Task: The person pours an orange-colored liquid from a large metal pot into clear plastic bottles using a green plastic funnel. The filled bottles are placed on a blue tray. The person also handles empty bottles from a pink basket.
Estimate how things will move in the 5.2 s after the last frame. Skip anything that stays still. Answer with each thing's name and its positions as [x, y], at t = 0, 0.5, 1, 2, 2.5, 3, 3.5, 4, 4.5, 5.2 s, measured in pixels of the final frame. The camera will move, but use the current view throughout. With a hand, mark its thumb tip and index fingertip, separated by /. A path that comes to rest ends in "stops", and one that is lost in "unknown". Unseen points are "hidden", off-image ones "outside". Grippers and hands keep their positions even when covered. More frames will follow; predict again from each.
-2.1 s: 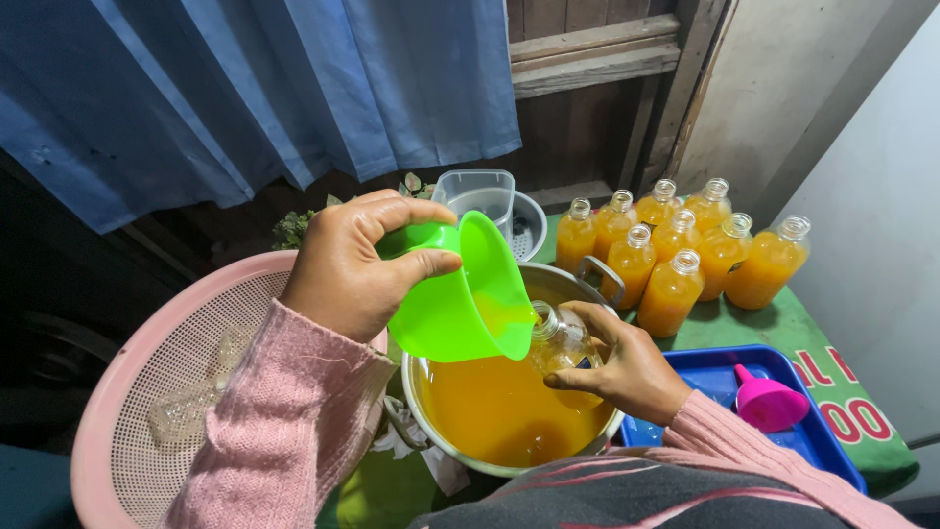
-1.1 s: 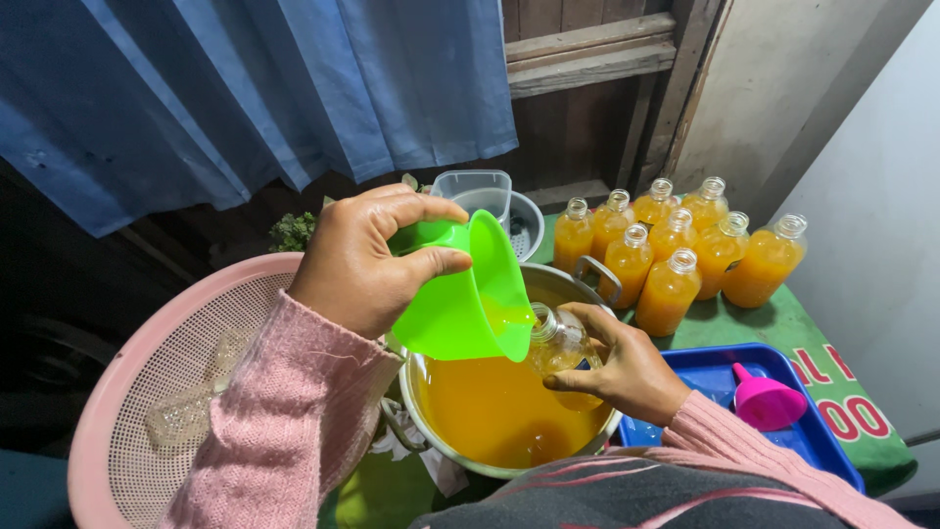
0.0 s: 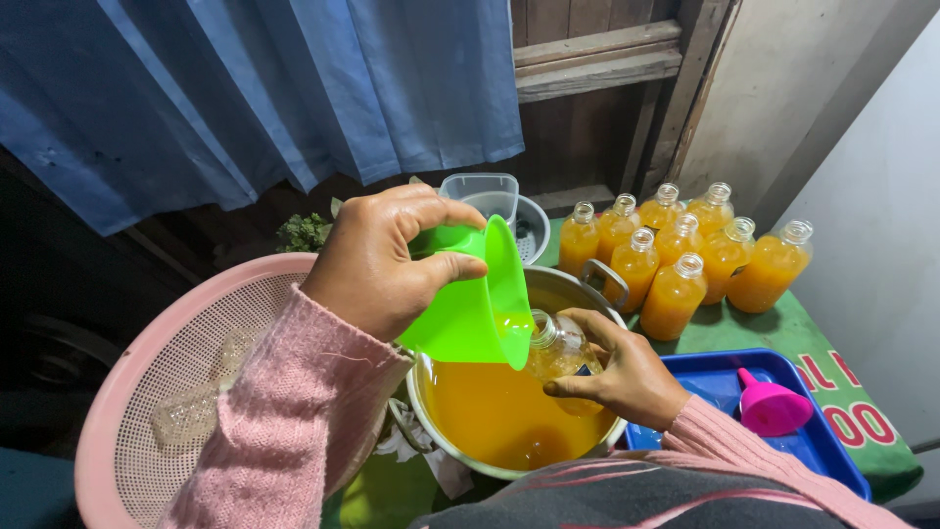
green plastic pouring cup: [473, 297] [476, 296] [480, 297] [467, 275] [477, 325] [475, 362] [512, 389] [492, 355] [449, 311] [456, 301]
clear plastic bottle: [566, 363] [566, 362] [565, 363] [577, 348] [589, 333] [586, 332] [586, 333] [587, 335] [580, 350] [574, 359]
left hand: [475, 266]/[481, 224] [485, 267]/[491, 226] [499, 271]/[505, 227] [450, 238]/[447, 211] [465, 340]/[454, 317] [480, 391]/[495, 377] [500, 404]/[495, 377] [455, 359]/[446, 340] [402, 293]/[398, 275] [421, 270]/[421, 252]
right hand: [552, 389]/[561, 316] [552, 388]/[561, 315] [550, 390]/[561, 314] [564, 361]/[580, 300] [579, 343]/[604, 296] [574, 344]/[598, 297] [573, 345]/[600, 298] [576, 344]/[602, 297] [567, 361]/[587, 308] [558, 378]/[577, 313]

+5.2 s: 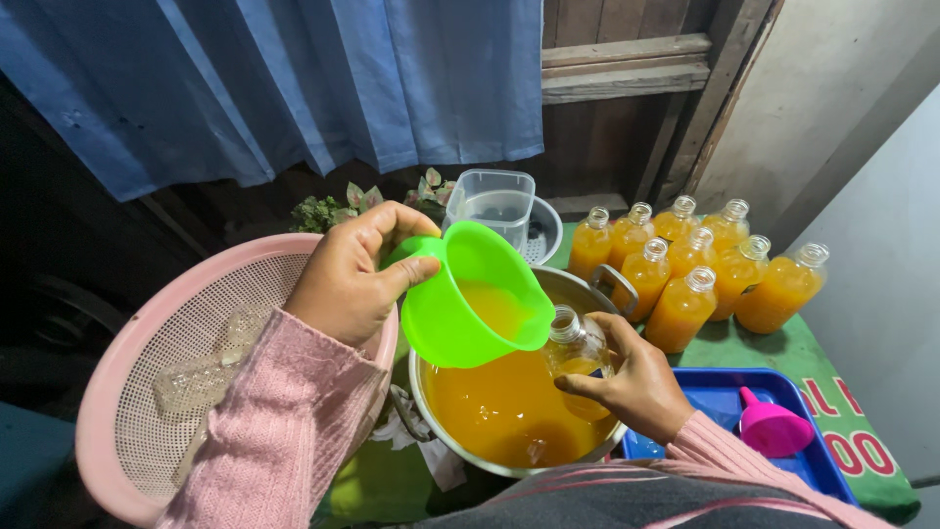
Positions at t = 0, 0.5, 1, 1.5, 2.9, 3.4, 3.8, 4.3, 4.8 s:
left hand: [436, 263]/[438, 245] [449, 271]/[454, 256] [452, 272]/[456, 256] [455, 272]/[459, 255] [461, 272]/[465, 256] [462, 272]/[469, 254] stops

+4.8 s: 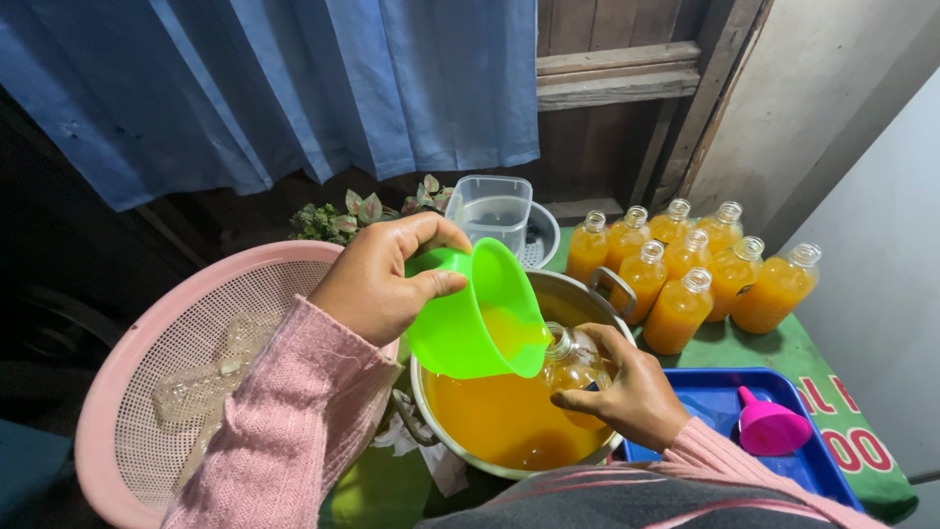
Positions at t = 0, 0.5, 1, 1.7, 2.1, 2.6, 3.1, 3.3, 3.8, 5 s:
left hand: [464, 281]/[470, 262] [466, 280]/[472, 261] [468, 280]/[472, 260] [472, 280]/[478, 262] [472, 280]/[478, 259] [474, 280]/[480, 261] [474, 280]/[481, 260] [478, 279]/[484, 258] [482, 281]/[488, 258] [487, 283]/[495, 253]

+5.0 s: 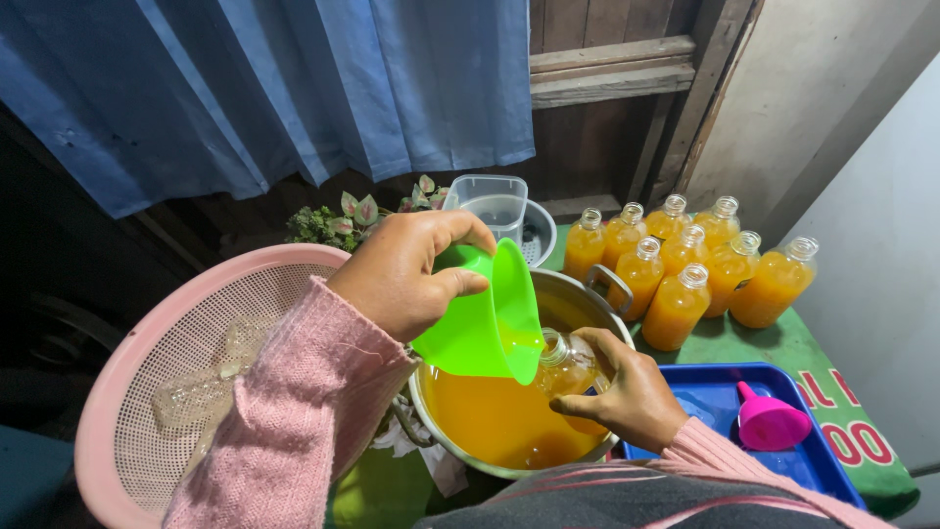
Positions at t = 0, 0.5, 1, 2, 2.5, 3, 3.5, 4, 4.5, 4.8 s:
green plastic pouring cup: [479, 314] [483, 315] [488, 313] [497, 315] [503, 316] [508, 319] [477, 285] [486, 353] [478, 377] [497, 395]
clear plastic bottle: [570, 381] [571, 382] [571, 382] [572, 381] [570, 382] [569, 382] [587, 362] [601, 353] stops
left hand: [482, 282]/[490, 253] [489, 281]/[499, 251] [495, 282]/[502, 252] [514, 285]/[519, 254] [524, 290]/[528, 254] [531, 295]/[538, 261] [457, 263]/[454, 245] [479, 374]/[481, 348] [480, 408]/[498, 386] [481, 398]/[475, 377]
right hand: [558, 405]/[575, 337] [559, 406]/[575, 334] [559, 407]/[575, 335] [559, 405]/[575, 334] [558, 406]/[574, 335] [558, 407]/[572, 334] [573, 374]/[602, 322] [588, 363]/[622, 320] stops

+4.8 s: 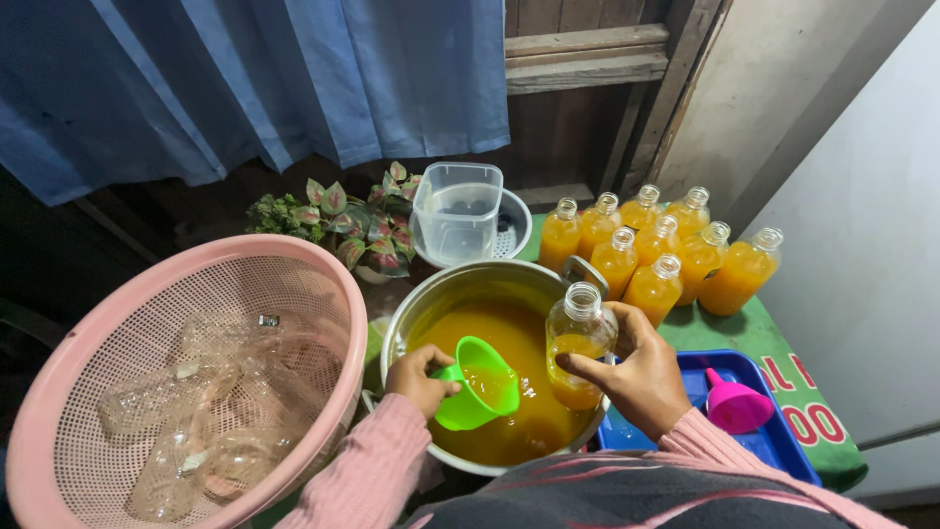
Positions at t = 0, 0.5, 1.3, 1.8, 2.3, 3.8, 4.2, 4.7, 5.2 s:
green plastic pouring cup: [474, 385] [474, 340] [458, 285] [459, 292] stops
clear plastic bottle: [579, 347] [578, 347] [563, 355] [561, 359] stops
left hand: [459, 388]/[452, 368] [440, 340]/[433, 318] [407, 268]/[407, 235] [423, 274]/[425, 242] [432, 273]/[433, 243] [443, 273]/[446, 247] stops
right hand: [567, 358]/[599, 311] [565, 358]/[599, 312] [547, 370]/[572, 313] [544, 375]/[565, 317] stops

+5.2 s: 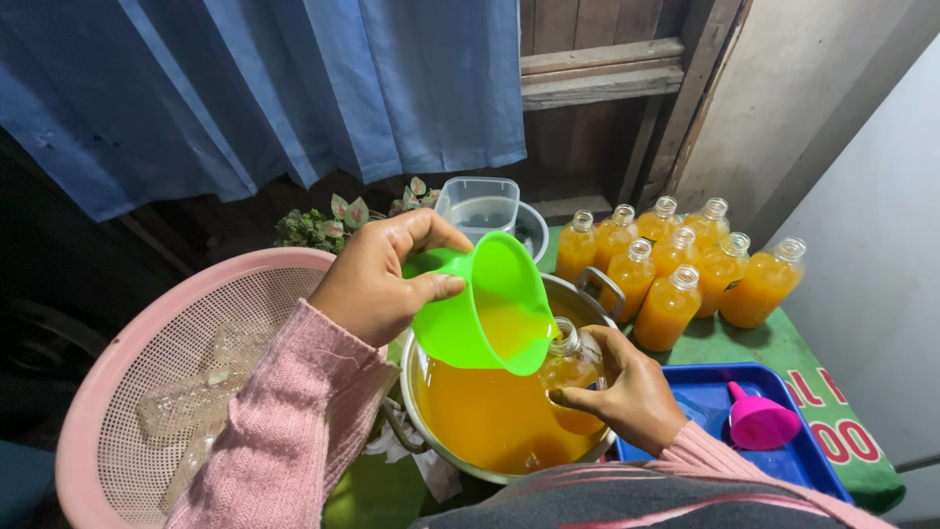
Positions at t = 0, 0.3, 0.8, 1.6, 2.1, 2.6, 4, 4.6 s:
left hand: [463, 286]/[468, 258] [464, 283]/[469, 259] [468, 285]/[473, 259] [472, 289]/[479, 262] [475, 287]/[483, 262] [478, 288]/[486, 262] [485, 289]/[495, 262] [490, 290]/[500, 263]

